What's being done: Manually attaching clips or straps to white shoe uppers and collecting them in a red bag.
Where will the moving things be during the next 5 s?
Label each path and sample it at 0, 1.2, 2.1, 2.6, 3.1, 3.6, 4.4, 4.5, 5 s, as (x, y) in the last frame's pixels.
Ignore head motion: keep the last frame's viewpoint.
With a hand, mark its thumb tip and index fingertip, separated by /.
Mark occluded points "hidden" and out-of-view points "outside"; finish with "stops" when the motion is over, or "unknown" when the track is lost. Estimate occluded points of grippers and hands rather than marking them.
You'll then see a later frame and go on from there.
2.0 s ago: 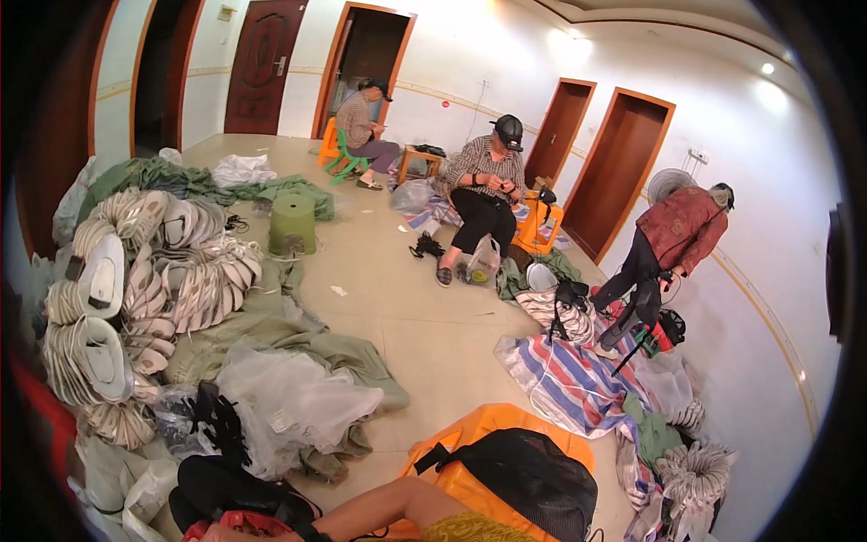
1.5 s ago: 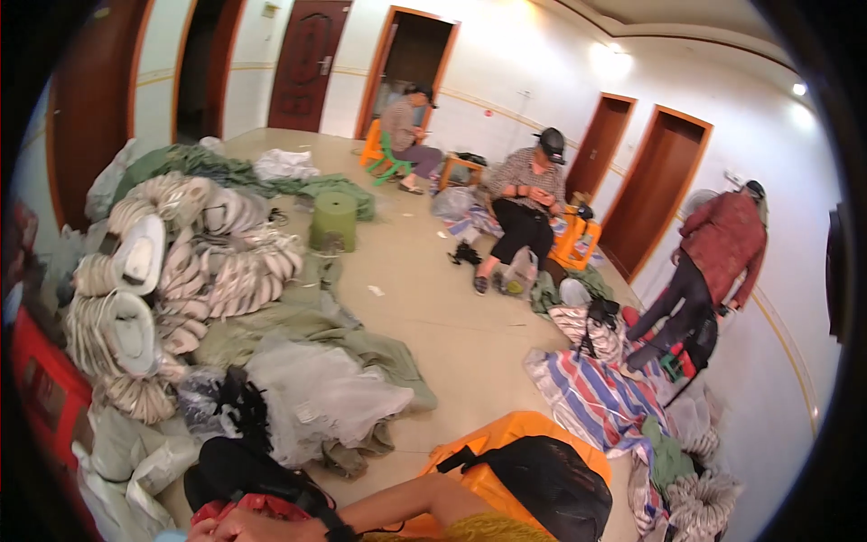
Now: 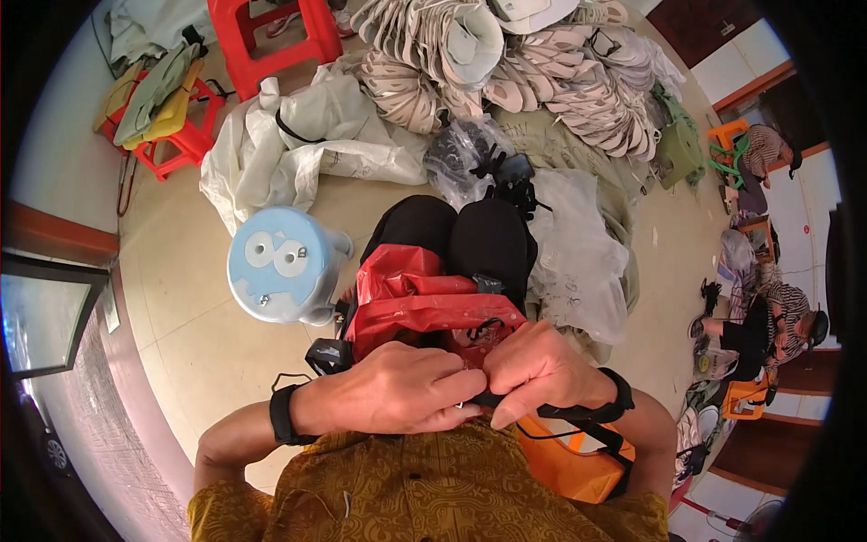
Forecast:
black strap with small buckle: (486, 400) (477, 434) (480, 416) (479, 431) (478, 448) (480, 418) (476, 395) (475, 392) (469, 365)
left hand: (472, 410)/(470, 386) (457, 438)/(452, 424) (450, 417)/(450, 407) (461, 428)/(460, 416) (466, 446)/(469, 433) (461, 412)/(477, 395) (454, 400)/(472, 373) (454, 398)/(471, 370) (460, 378)/(465, 352)
right hand: (492, 426)/(514, 398) (482, 457)/(506, 430) (481, 434)/(512, 407) (486, 460)/(515, 427) (482, 475)/(512, 434) (480, 443)/(518, 410) (485, 432)/(502, 400) (483, 431)/(503, 394) (483, 401)/(500, 370)

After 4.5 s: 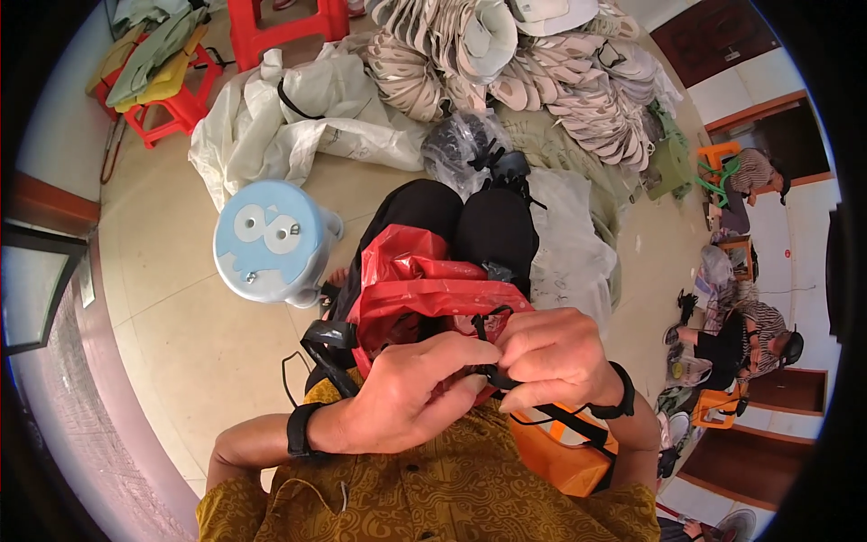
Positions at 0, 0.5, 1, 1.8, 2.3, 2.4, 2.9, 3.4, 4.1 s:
black strap with small buckle: (494, 375) (488, 349) (478, 346) (477, 343) (475, 349) (475, 348) (465, 348) (460, 352) (448, 362)
left hand: (472, 382)/(494, 353) (477, 362)/(484, 335) (456, 351)/(469, 328) (455, 348)/(465, 318) (454, 352)/(462, 322) (453, 352)/(460, 322) (448, 352)/(456, 327) (446, 358)/(453, 337) (447, 358)/(456, 349)
right hand: (501, 415)/(521, 379) (502, 385)/(518, 354) (490, 377)/(503, 347) (480, 372)/(500, 348) (477, 372)/(511, 364) (476, 372)/(509, 365) (470, 371)/(496, 371) (468, 373)/(481, 359) (465, 361)/(471, 353)

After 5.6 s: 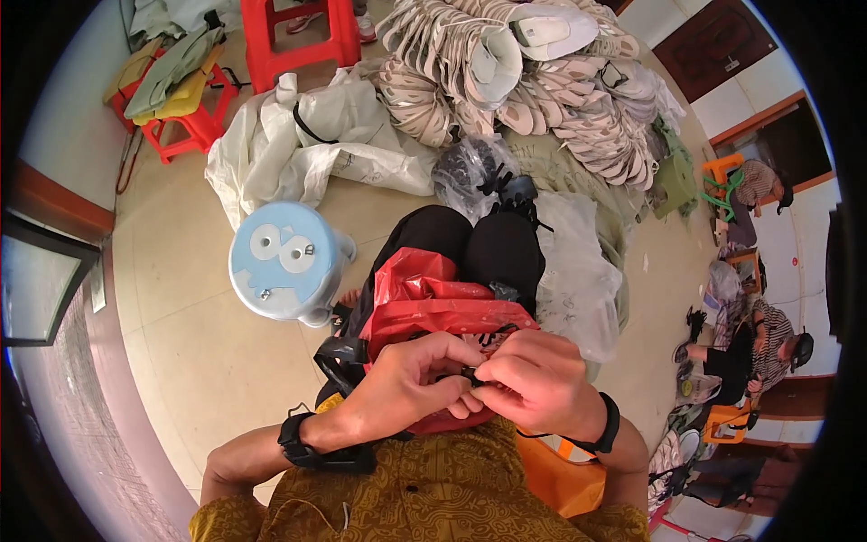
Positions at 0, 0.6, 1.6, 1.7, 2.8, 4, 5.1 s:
black strap with small buckle: (471, 378) (478, 386) (487, 396) (487, 397) (490, 395) (490, 399) (488, 384)
left hand: (461, 385)/(480, 363) (476, 402)/(489, 374) (477, 407)/(493, 380) (477, 406)/(493, 380) (482, 407)/(494, 378) (484, 410)/(494, 381) (485, 394)/(493, 369)
right hand: (479, 383)/(490, 374) (491, 394)/(498, 383) (498, 406)/(504, 386) (499, 404)/(504, 386) (502, 405)/(503, 388) (504, 402)/(508, 390) (506, 390)/(511, 378)

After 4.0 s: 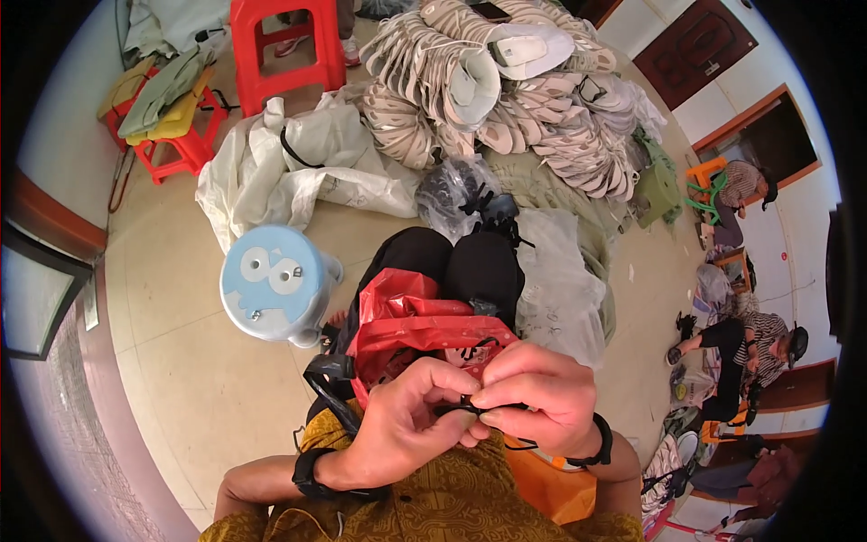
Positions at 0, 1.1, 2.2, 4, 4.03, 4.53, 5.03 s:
black strap with small buckle: (469, 405) (467, 391) (477, 360) (492, 324) (493, 323) (499, 358) (499, 381)
left hand: (465, 417)/(473, 388) (465, 401)/(471, 377) (467, 370)/(475, 344) (490, 328)/(494, 319) (491, 330)/(493, 321) (494, 355)/(495, 347) (500, 378)/(495, 370)
right hand: (483, 408)/(484, 395) (484, 397)/(487, 384) (492, 362)/(497, 351) (507, 320)/(505, 299) (507, 318)/(502, 296) (522, 355)/(511, 338) (517, 378)/(518, 370)

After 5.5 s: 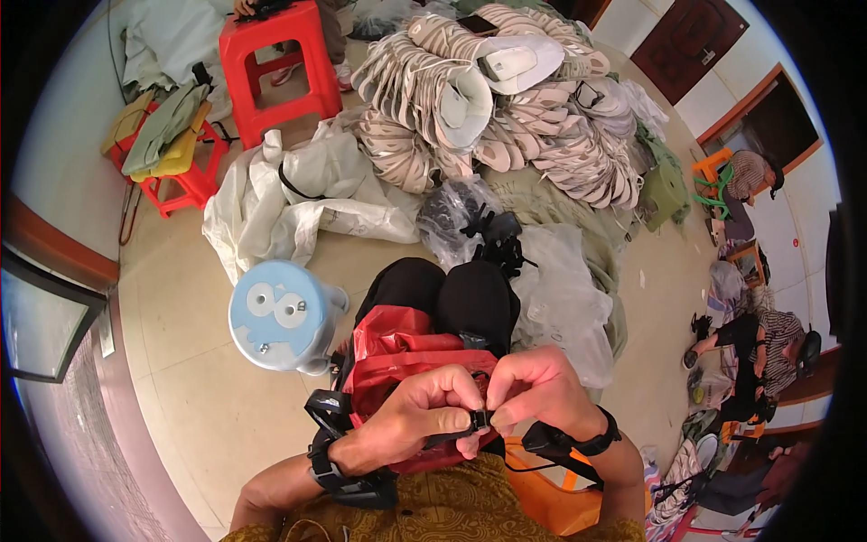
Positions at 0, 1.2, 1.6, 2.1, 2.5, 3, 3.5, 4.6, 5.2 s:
black strap with small buckle: (478, 420) (507, 435) (504, 438) (502, 432) (504, 441) (503, 446) (485, 446) (480, 416) (435, 431)
left hand: (472, 417)/(473, 411) (498, 431)/(501, 424) (492, 436)/(495, 429) (490, 433)/(497, 424) (494, 439)/(499, 431) (493, 445)/(499, 432) (490, 444)/(492, 434) (477, 409)/(475, 393) (447, 386)/(456, 368)
right hand: (496, 414)/(496, 408) (519, 432)/(503, 414) (516, 446)/(498, 422) (511, 442)/(509, 417) (509, 450)/(503, 428) (518, 454)/(505, 434) (500, 450)/(491, 433) (488, 425)/(491, 404) (465, 406)/(467, 385)

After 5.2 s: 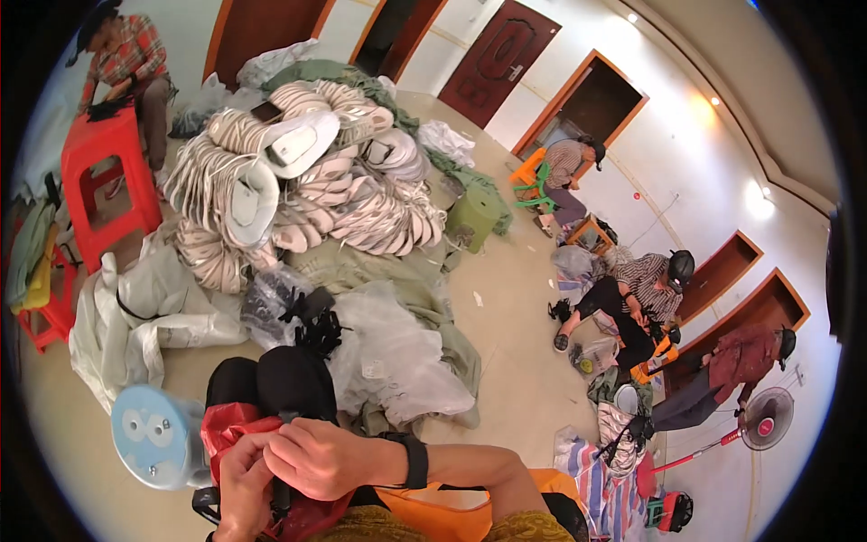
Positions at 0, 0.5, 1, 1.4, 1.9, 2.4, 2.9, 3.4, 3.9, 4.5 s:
black strap with small buckle: (280, 496) hidden hidden hidden hidden (331, 516) (324, 509) outside hidden hidden
red plastic bag: (244, 440) (244, 440) (244, 440) (244, 440) (244, 440) (244, 440) (244, 440) (244, 440) (277, 462) (271, 468)
left hand: (276, 457)/(277, 440) (265, 441)/(260, 430) (261, 454)/(257, 429) (273, 487)/(269, 460) (277, 485)/(275, 462) (313, 519)/(315, 503) (317, 518)/(316, 506) outside (290, 493)/(284, 480) (286, 519)/(284, 507)
right hand: (294, 470)/(284, 451) (277, 460)/(274, 445) (264, 469)/(265, 457) (293, 499)/(295, 490) (296, 485)/(301, 474) (348, 524)/(356, 503) (338, 517)/(348, 499) outside/(376, 534) (382, 335)/(383, 335) (312, 443)/(293, 428)

